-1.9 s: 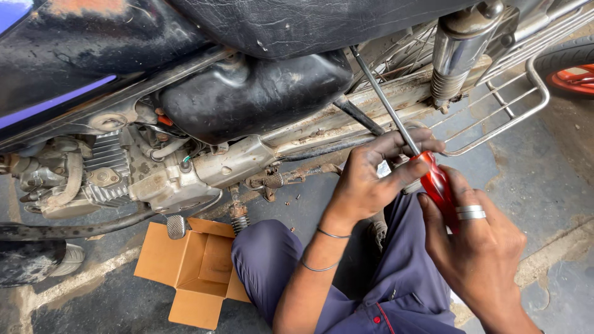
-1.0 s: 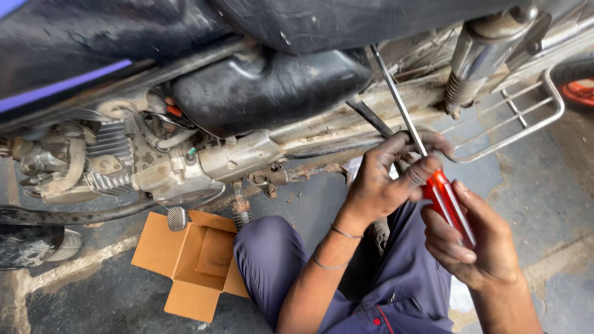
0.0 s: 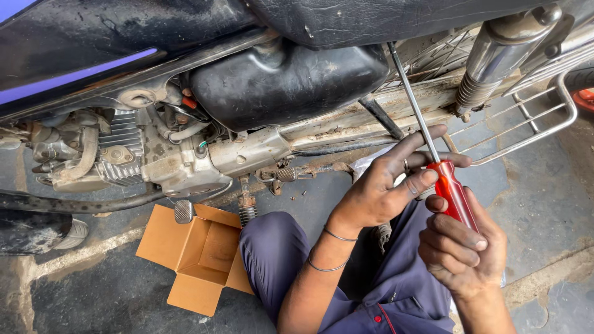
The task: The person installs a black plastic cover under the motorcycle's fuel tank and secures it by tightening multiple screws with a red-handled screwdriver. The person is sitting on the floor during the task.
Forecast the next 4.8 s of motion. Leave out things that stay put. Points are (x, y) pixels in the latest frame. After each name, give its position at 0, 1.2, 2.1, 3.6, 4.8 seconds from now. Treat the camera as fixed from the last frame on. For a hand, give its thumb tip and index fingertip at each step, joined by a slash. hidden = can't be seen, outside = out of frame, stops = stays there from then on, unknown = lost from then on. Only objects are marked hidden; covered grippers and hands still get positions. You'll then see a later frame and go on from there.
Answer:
red-handled screwdriver: (435, 156) (435, 158) (432, 156) (430, 126) (417, 154)
left hand: (431, 174)/(441, 133) (460, 168)/(437, 153) (420, 172)/(453, 154) (443, 108)/(441, 146) (409, 154)/(427, 169)
right hand: (459, 202)/(427, 188) (447, 206)/(434, 187) (432, 210)/(457, 182) (486, 207)/(513, 153) (466, 228)/(423, 210)

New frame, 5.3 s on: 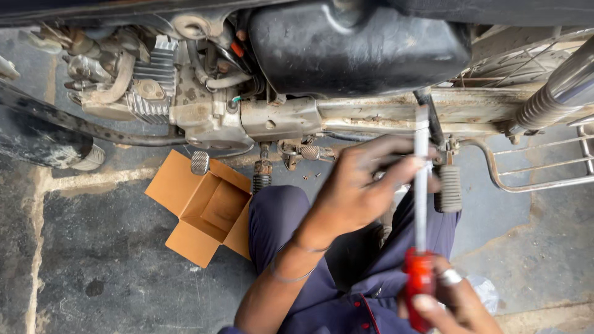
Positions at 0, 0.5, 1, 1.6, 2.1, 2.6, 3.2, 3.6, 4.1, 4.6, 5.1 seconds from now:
red-handled screwdriver: (420, 223) (286, 169) (278, 171) (249, 181) (253, 176) (256, 170) (239, 168) (255, 169) (262, 181) (245, 173) (254, 175)
left hand: (415, 163)/(425, 160) (251, 87)/(277, 85) (239, 80)/(273, 84) (214, 250)/(271, 224) unknown
right hand: (420, 305)/(412, 264) (293, 228)/(289, 208) (281, 227)/(269, 208) (238, 192)/(234, 193) (290, 166)/(278, 165) (255, 148)/(251, 156) (239, 117)/(234, 141) (255, 98)/(246, 118) (258, 79)/(251, 99) (254, 67)/(246, 88) (258, 89)/(245, 98)

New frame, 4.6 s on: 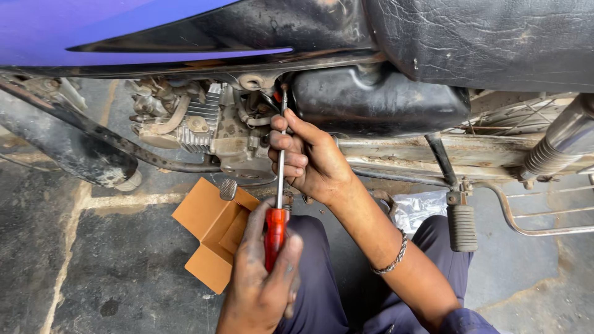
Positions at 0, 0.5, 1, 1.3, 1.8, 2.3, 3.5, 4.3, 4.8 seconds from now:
red-handled screwdriver: (279, 195) (287, 196) (290, 198) (282, 196) (279, 196) (286, 203) (309, 192) (432, 268) (411, 275)
left hand: (246, 238)/(265, 192) (264, 240)/(282, 195) (267, 219)/(298, 180) (267, 215)/(278, 175) (261, 219)/(293, 184) (268, 221)/(302, 191) (298, 228)/(318, 206) (266, 269)/(268, 265) (315, 283)/(314, 277)
right hand: (292, 111)/(285, 127) (295, 128)/(284, 135) (295, 130)/(280, 137) (289, 132)/(275, 140) (291, 130)/(272, 140) (291, 131)/(273, 139) (310, 181)/(297, 199) (428, 273)/(431, 279) (426, 281)/(426, 280)

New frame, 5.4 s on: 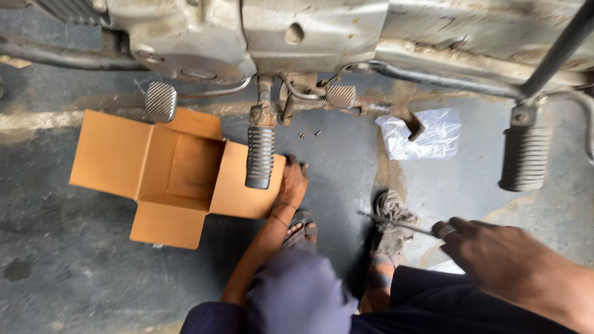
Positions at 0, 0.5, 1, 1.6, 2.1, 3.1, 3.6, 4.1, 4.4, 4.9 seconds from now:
red-handled screwdriver: (436, 235) (445, 205) (402, 212) (412, 165) (413, 172) (436, 140) (441, 140) (447, 141) (446, 143) (460, 144)
small metal screw: hidden hidden (338, 108) (427, 74) (440, 52) hidden hidden hidden hidden hidden
left hand: (306, 166)/(292, 159) (331, 185)/(329, 182) (306, 115)/(296, 108) (398, 67)/(400, 44) (420, 40)/(419, 33) (466, 2)/(470, 4) (491, 35)/(464, 47) (492, 31)/(477, 45) (500, 31)/(471, 45) (509, 34)/(453, 58)
right hand: (467, 249)/(453, 238) (451, 214)/(436, 201) (415, 230)/(396, 203) (419, 183)/(404, 157) (422, 177)/(389, 148) (471, 121)/(429, 93) (494, 102)/(460, 96) (487, 108)/(461, 130) (498, 108)/(470, 129) (492, 97)/(468, 124)

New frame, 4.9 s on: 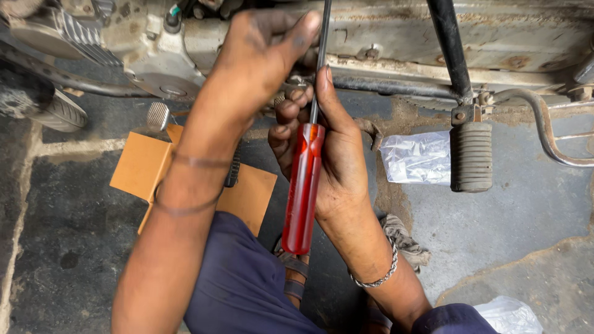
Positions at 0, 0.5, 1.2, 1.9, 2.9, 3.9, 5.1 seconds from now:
red-handled screwdriver: (315, 116) (298, 120) (307, 120) (301, 122) (308, 120) stops
left hand: (321, 23)/(310, 51) (219, 214)/(293, 254) (303, 245)/(254, 197) (304, 242)/(273, 207) (267, 223)/(320, 236) (305, 228)/(266, 205) (314, 206)/(324, 205)
right hand: (331, 74)/(312, 97) (324, 68)/(301, 75) (331, 60)/(313, 66) (324, 75)/(303, 85) (328, 68)/(306, 83) (326, 75)/(303, 85) (327, 59)/(307, 62)

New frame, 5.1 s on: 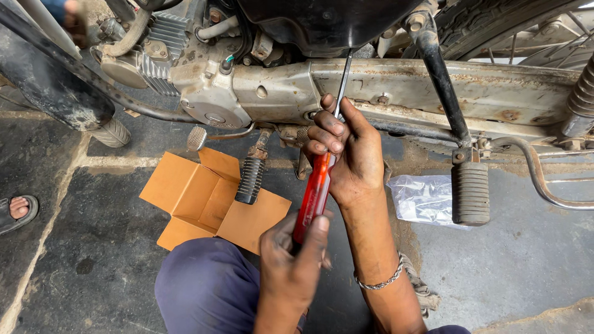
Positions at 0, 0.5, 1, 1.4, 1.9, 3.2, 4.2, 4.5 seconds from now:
left hand: (327, 217)/(335, 221) (288, 213)/(335, 229) (284, 215)/(344, 247) (343, 244)/(339, 223) (331, 231)/(333, 220) (294, 216)/(349, 249) (306, 206)/(350, 229) (329, 216)/(310, 203)
right hand: (346, 100)/(330, 101) (348, 98)/(334, 97) (349, 94)/(337, 89) (354, 92)/(342, 87) (354, 87)/(341, 82) (356, 86)/(342, 79) (354, 93)/(337, 82) (350, 98)/(333, 86)

